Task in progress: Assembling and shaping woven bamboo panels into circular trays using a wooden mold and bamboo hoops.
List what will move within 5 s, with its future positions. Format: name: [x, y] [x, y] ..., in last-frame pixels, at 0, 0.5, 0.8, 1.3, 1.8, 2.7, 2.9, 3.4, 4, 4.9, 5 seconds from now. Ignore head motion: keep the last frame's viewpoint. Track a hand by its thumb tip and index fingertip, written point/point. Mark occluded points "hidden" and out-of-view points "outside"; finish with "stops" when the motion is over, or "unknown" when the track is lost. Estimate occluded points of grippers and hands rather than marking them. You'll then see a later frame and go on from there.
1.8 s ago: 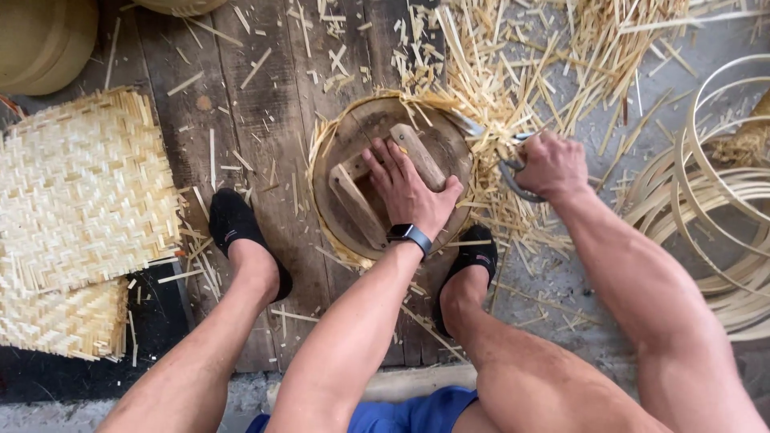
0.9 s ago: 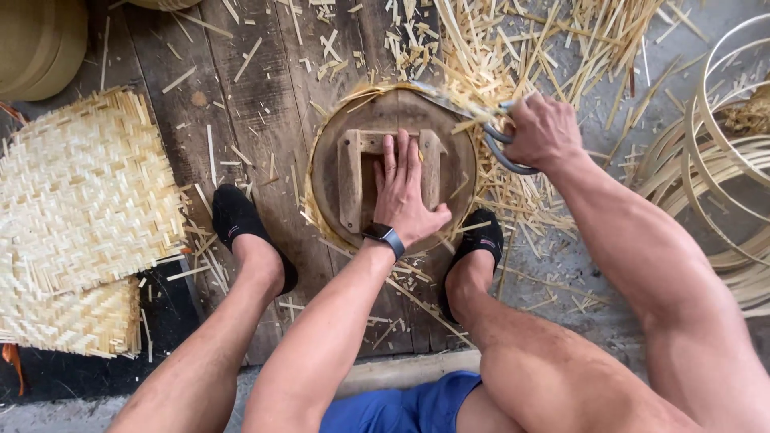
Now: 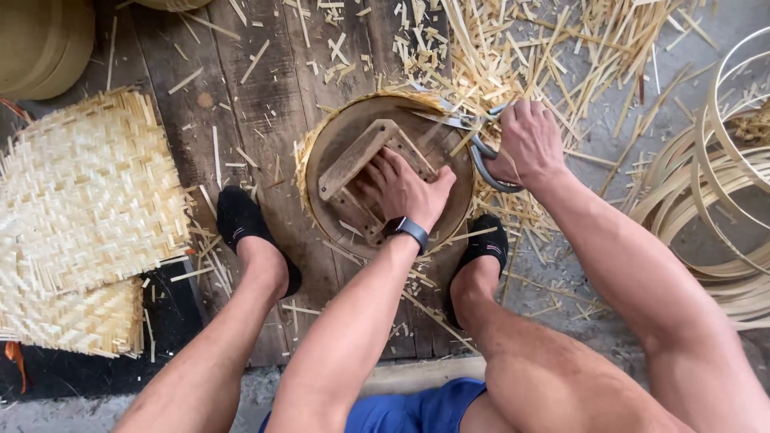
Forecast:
metal scissors: [474, 127] [485, 134] [475, 129] [486, 143] [501, 155] [500, 140] [482, 130] [486, 127] [570, 223] [576, 107] [576, 107]
round wooden mold: [387, 174] [393, 181] [394, 183] [394, 181] [390, 181] [395, 181] [396, 181] [398, 181] [393, 182] [400, 187] [398, 189]
round woven bamboo tray: [387, 173] [393, 179] [394, 181] [393, 178] [390, 179] [395, 181] [396, 181] [398, 181] [393, 182] [398, 187] [396, 188]
left hand: [446, 169]/[379, 148] [446, 207]/[403, 154] [439, 220]/[412, 160] [425, 233]/[422, 170] [428, 155]/[356, 145] [449, 187]/[395, 132] [448, 194]/[401, 133] [445, 212]/[420, 137] [444, 215]/[421, 139] [452, 115]/[439, 114] [452, 119]/[438, 116]
right hand: [496, 149]/[520, 123] [502, 149]/[528, 135] [494, 150]/[523, 120] [498, 171]/[533, 151] [516, 178]/[537, 169] [513, 162]/[537, 151] [495, 157]/[521, 136] [501, 151]/[521, 141] [570, 241]/[573, 232] [473, 176]/[475, 176] [472, 173]/[475, 174]

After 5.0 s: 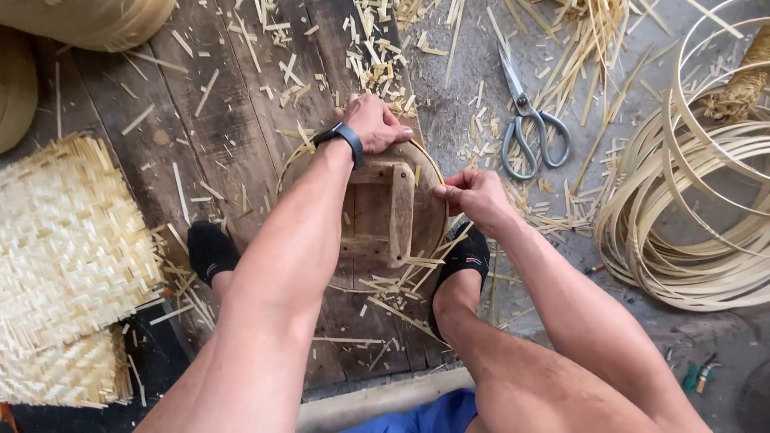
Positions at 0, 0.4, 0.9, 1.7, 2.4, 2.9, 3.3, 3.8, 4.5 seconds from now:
round wooden mold: [366, 210] [367, 206] [370, 203] [369, 179] [407, 181] [569, 197] [629, 204] [384, 184] [357, 173]
round woven bamboo tray: [363, 210] [365, 207] [370, 205] [368, 181] [381, 169] [379, 169] outside hidden hidden
left hand: [412, 134]/[398, 132] [337, 121]/[334, 127] [298, 178]/[287, 173] [362, 263]/[359, 261] [344, 269]/[311, 242] [337, 230]/[351, 226] [277, 15]/[303, 23] [301, 190]/[313, 190] [129, 246]/[121, 234]
right hand: [438, 187]/[442, 187] [443, 209]/[449, 201] [448, 212]/[451, 201] [437, 223]/[446, 223] [435, 194]/[421, 167] [649, 226]/[610, 180] [700, 248]/[668, 209] [478, 170]/[437, 169] [454, 189]/[446, 190]

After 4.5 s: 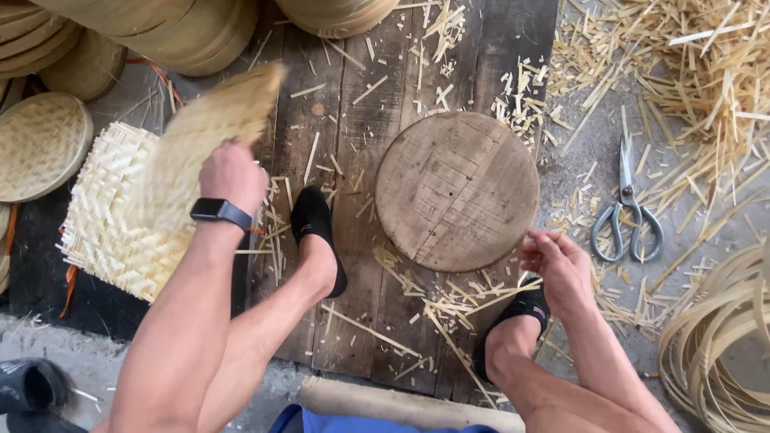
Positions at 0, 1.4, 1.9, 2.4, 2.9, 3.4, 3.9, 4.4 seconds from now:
square woven bamboo panel: [211, 147] [482, 183] [455, 180] [445, 193] [473, 200] stops
thin bamboo hoop: hidden hidden hidden outside outside [578, 135] [475, 117] [473, 181]
left hand: [255, 168]/[252, 156] [440, 239]/[436, 237] [379, 185]/[366, 176] [381, 196]/[366, 180] [453, 164]/[420, 132] [421, 155]/[493, 173] [334, 160]/[374, 178] [345, 158]/[361, 173]
right hand: [541, 236]/[530, 235] [447, 231]/[449, 193] [453, 233]/[458, 191] outside [769, 275]/outside [610, 230]/[606, 220] [558, 222]/[540, 210] [621, 159]/[593, 172]

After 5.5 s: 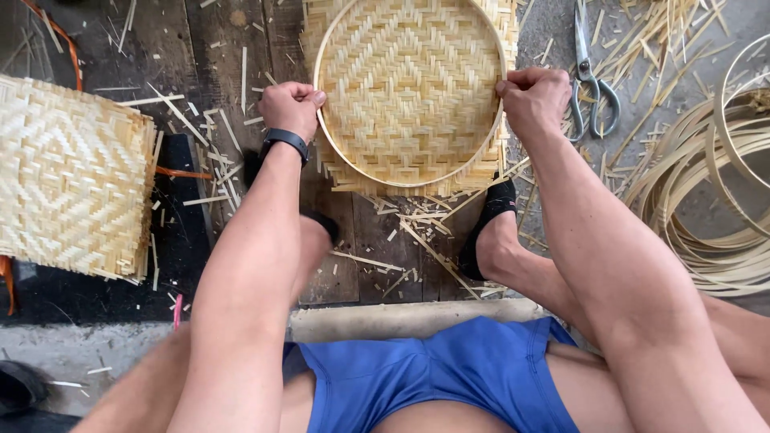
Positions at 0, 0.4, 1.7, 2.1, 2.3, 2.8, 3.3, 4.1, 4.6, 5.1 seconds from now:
round wooden mold: hidden hidden hidden hidden hidden hidden hidden hidden [417, 50] [418, 114]
square woven bamboo panel: [409, 87] [409, 87] [424, 47] [421, 68] [418, 80] [416, 86] [411, 102] [399, 106] [418, 33] [421, 113]
thin bamboo hoop: [409, 87] [411, 86] [420, 74] [420, 81] [417, 92] [415, 93] [410, 106] [398, 108] [417, 38] [418, 115]
left hand: [321, 93]/[314, 91] [324, 97]/[317, 94] outside outside/[395, 6] outside/[397, 2] outside/[368, 14] [333, 23]/[335, 63] [294, 59]/[296, 96] [266, 30]/[295, 14] [345, 65]/[326, 60]
right hand: [503, 84]/[509, 74] [505, 87]/[510, 79] [412, 75]/[411, 32] outside outside [484, 4]/[474, 50] [508, 22]/[503, 51] [481, 135]/[483, 137] [524, 94]/[515, 101] [531, 123]/[526, 122]

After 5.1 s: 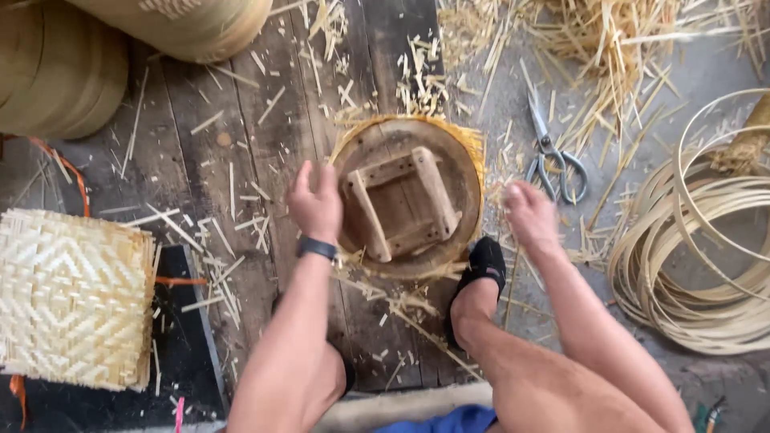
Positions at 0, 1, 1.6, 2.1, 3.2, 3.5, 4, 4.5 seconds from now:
metal scissors: [546, 146] [490, 189] [502, 177] [502, 169] [492, 179] [486, 168] [474, 162] [479, 162]
square woven bamboo panel: [407, 195] [396, 190] [393, 190] [397, 194] [392, 203] stops
left hand: [330, 169]/[316, 162] [453, 189]/[393, 160] [451, 213]/[405, 164] [442, 237]/[416, 173] [418, 259]/[420, 196] [445, 177]/[374, 155] [446, 201]/[389, 157] [441, 227]/[408, 162]
right hand: [515, 189]/[513, 184] [491, 214]/[515, 203] [512, 195]/[530, 192] [510, 186]/[531, 172] [502, 199]/[522, 189] [492, 190]/[518, 174] [484, 186]/[510, 173] [490, 181]/[514, 168]

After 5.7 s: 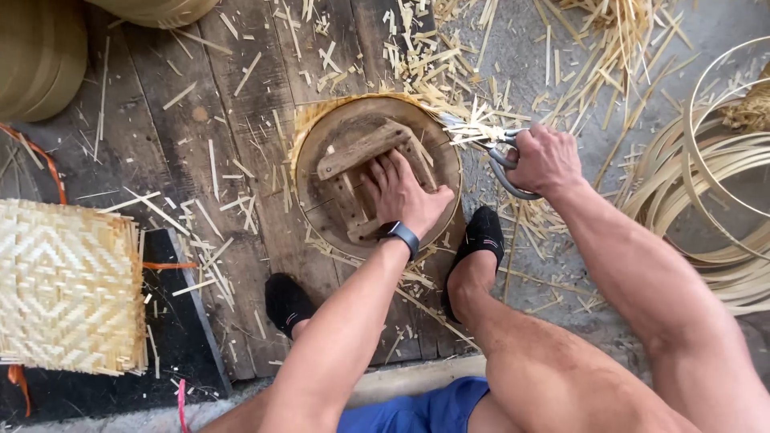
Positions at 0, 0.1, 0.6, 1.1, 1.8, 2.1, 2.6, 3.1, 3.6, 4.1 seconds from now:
metal scissors: [491, 138] [484, 136] [472, 132] [478, 137] [496, 141] [477, 131] [488, 149] [498, 125] [562, 130] [562, 130]
round wooden mold: [377, 177] [381, 183] [389, 185] [392, 185] [385, 184] [386, 182] [388, 183] [391, 184] [396, 182] [397, 180]
square woven bamboo panel: [375, 176] [380, 180] [389, 181] [392, 182] [385, 184] [386, 182] [388, 183] [391, 184] [396, 182] [397, 180]
thin bamboo hoop: [377, 178] [381, 183] [389, 185] [392, 185] [385, 184] [386, 182] [388, 183] [391, 184] [396, 182] [396, 180]
left hand: [444, 192]/[388, 149] [446, 197]/[394, 152] [437, 229]/[412, 168] [423, 250]/[421, 179] [428, 227]/[401, 166] [443, 202]/[392, 152] unknown
right hand: [503, 159]/[522, 153] [493, 158]/[515, 143] [498, 157]/[517, 132] [507, 148]/[513, 126] [515, 154]/[532, 140] [500, 154]/[512, 133] [507, 170]/[528, 168] [516, 149]/[536, 146] [500, 177]/[513, 178] [476, 178]/[482, 183]

